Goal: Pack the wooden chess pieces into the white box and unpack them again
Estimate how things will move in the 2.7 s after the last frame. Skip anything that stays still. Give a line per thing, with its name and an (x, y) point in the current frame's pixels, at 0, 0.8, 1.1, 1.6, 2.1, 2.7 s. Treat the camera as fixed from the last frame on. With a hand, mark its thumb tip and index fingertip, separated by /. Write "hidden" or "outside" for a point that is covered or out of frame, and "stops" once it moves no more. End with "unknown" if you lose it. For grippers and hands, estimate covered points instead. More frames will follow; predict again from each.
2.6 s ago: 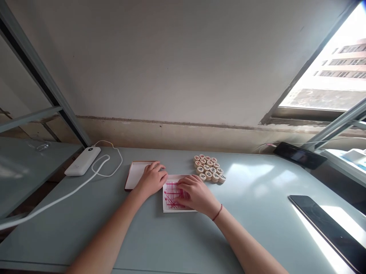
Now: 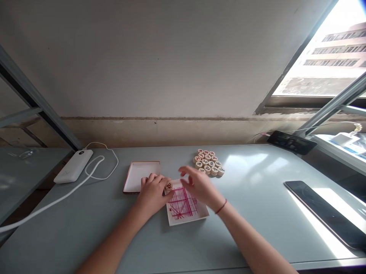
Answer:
round wooden chess piece: hidden hidden hidden (179, 181) (188, 177) (181, 187)
left hand: (170, 190)/(171, 183) (176, 191)/(170, 183) (174, 192)/(170, 185) (178, 187)/(178, 173) (173, 187)/(177, 184) (173, 192)/(177, 185)
right hand: (185, 178)/(179, 172) (198, 153)/(199, 150) (198, 153)/(198, 151) (176, 180)/(176, 178) (185, 176)/(186, 174) (184, 189)/(181, 187)

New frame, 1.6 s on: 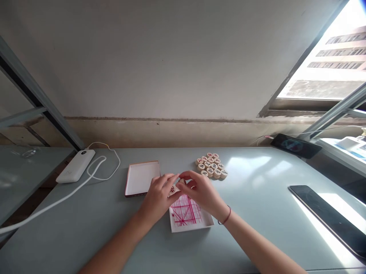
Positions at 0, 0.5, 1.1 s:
round wooden chess piece: (181, 183) (191, 180) (184, 190)
left hand: (180, 190)/(181, 175) (175, 190)/(179, 187) (176, 195)/(179, 187)
right hand: (179, 183)/(178, 180) (188, 179)/(188, 177) (186, 192)/(184, 190)

